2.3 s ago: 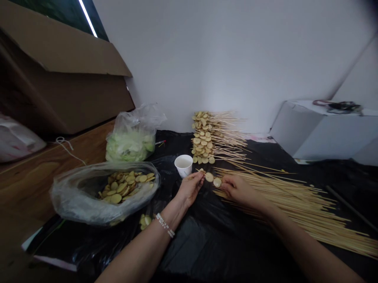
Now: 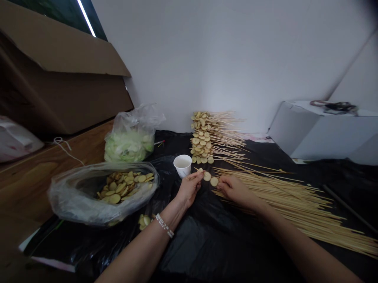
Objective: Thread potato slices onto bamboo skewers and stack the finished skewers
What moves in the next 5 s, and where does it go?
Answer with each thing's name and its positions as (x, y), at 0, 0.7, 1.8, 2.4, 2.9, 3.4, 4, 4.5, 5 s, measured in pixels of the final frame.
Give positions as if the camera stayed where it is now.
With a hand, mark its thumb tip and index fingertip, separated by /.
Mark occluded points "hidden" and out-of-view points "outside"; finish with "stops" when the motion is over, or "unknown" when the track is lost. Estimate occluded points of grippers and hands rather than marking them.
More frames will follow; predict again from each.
bamboo skewer with potato slices: (214, 181) (216, 172) (226, 177) (225, 179) (224, 179) (224, 180) (221, 181) stops
small potato slice: (200, 171) hidden (209, 170) (207, 174) (207, 174) (207, 175) (205, 175) stops
small potato slice: hidden (200, 180) (196, 181) (198, 170) stops
left hand: (205, 174)/(205, 172) (202, 187)/(208, 168) (200, 172)/(200, 170) (198, 171)/(198, 168) (197, 171)/(198, 168) (198, 172)/(198, 170) stops
right hand: (219, 185)/(222, 191) (216, 177)/(217, 181) (230, 181)/(232, 187) (229, 183)/(235, 192) (229, 183)/(234, 191) (228, 183)/(235, 193) (227, 184)/(231, 192) (224, 187)/(230, 194) (225, 184)/(231, 191)

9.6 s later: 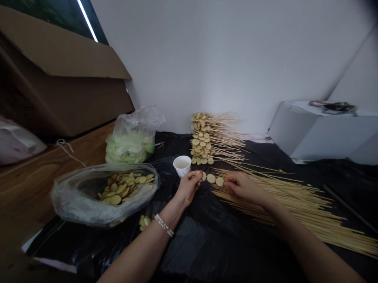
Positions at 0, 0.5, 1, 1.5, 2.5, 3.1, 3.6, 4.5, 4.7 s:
bamboo skewer with potato slices: (219, 181) (216, 174) (257, 136) (257, 138) (213, 135) hidden hidden hidden hidden
small potato slice: (203, 176) (200, 174) (249, 122) (246, 128) hidden hidden hidden hidden hidden
small potato slice: (198, 174) (194, 172) (247, 116) (242, 124) hidden hidden hidden hidden hidden
left hand: (204, 174)/(202, 173) (202, 172)/(200, 174) (212, 180)/(210, 182) stops
right hand: (225, 184)/(229, 191) (234, 176)/(234, 180) (264, 153)/(263, 151) (268, 152)/(268, 151) (219, 136)/(216, 137) (245, 145)/(242, 145) (252, 169)/(250, 170) (263, 170)/(253, 167) (265, 172)/(253, 165)

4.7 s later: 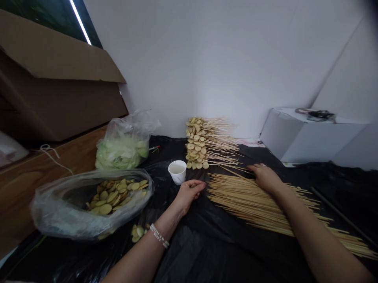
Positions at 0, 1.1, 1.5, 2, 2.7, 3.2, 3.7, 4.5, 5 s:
bare bamboo skewer: hidden (247, 174) (246, 176) (239, 174) (224, 178) stops
round pale potato slice: hidden hidden hidden (197, 188) (200, 187) (183, 206) (162, 231) stops
left hand: (207, 185)/(205, 186) (207, 184)/(205, 186) (207, 184)/(205, 186) (193, 173)/(205, 175) (200, 183)/(203, 176) (203, 182)/(207, 180) (192, 176)/(197, 170) (121, 202)/(119, 195) (109, 198)/(116, 190)
right hand: (258, 176)/(247, 169) (260, 177)/(253, 178) (256, 179)/(250, 181) (244, 173)/(241, 177) (225, 182)/(221, 182) (226, 183)/(221, 181) (226, 185)/(222, 183) stops

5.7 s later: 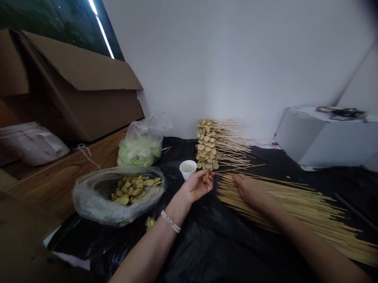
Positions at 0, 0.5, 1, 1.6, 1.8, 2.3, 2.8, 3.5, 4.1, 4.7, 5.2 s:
bare bamboo skewer: (236, 178) (228, 179) (226, 199) (232, 205) (233, 201) (234, 180) (235, 179) (234, 181) (234, 181) stops
handful of potato slices: (206, 177) (209, 182) (215, 186) (214, 190) (214, 188) (205, 182) (202, 182) (206, 185) (207, 185) (209, 187) (210, 188)
round yellow potato slice: hidden hidden (215, 186) (218, 183) (217, 179) (207, 172) (202, 171) (207, 174) (208, 176) (209, 176) (210, 177)
left hand: (208, 171)/(211, 169) (202, 170)/(216, 170) (198, 169)/(222, 174) (214, 176)/(221, 183) (217, 181)/(217, 180) (207, 173)/(207, 174) (203, 170)/(205, 173) (209, 174)/(207, 176) (212, 176)/(211, 179) (214, 177)/(213, 180) (215, 178)/(215, 181)
right hand: (237, 183)/(233, 181) (231, 185)/(222, 178) (225, 193)/(215, 186) (229, 193)/(219, 185) (231, 187)/(222, 180) (231, 180)/(228, 176) (235, 180)/(230, 177) (233, 182)/(230, 181) (235, 185)/(230, 187) (233, 186)/(230, 190) (232, 186)/(231, 191)

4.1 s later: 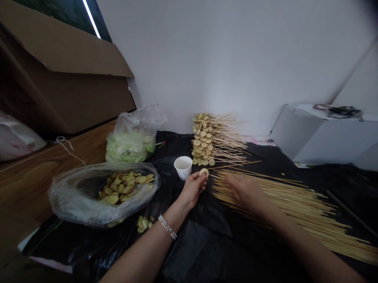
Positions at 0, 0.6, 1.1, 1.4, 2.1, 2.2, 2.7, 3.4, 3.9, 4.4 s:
bare bamboo skewer: (230, 178) (229, 180) (229, 181) (229, 181) (225, 184) stops
round yellow potato slice: (204, 173) (205, 174) (207, 175) (208, 174) (205, 175) (205, 175) (207, 177) (211, 179) (208, 176) (207, 177)
left hand: (208, 173)/(207, 176) (210, 174)/(209, 177) (211, 175)/(211, 178) (208, 171)/(212, 179) (204, 170)/(206, 180) (204, 170)/(206, 180) (207, 171)/(209, 182) (210, 174)/(211, 184) (206, 172)/(209, 182) (205, 171)/(208, 183)
right hand: (231, 183)/(227, 184) (230, 184)/(227, 188) (229, 184)/(227, 189) (228, 183)/(226, 186) (224, 186)/(223, 191) (223, 185)/(224, 192) (224, 187)/(224, 193) (224, 188)/(224, 196) (222, 186)/(223, 193) (225, 189)/(224, 193)

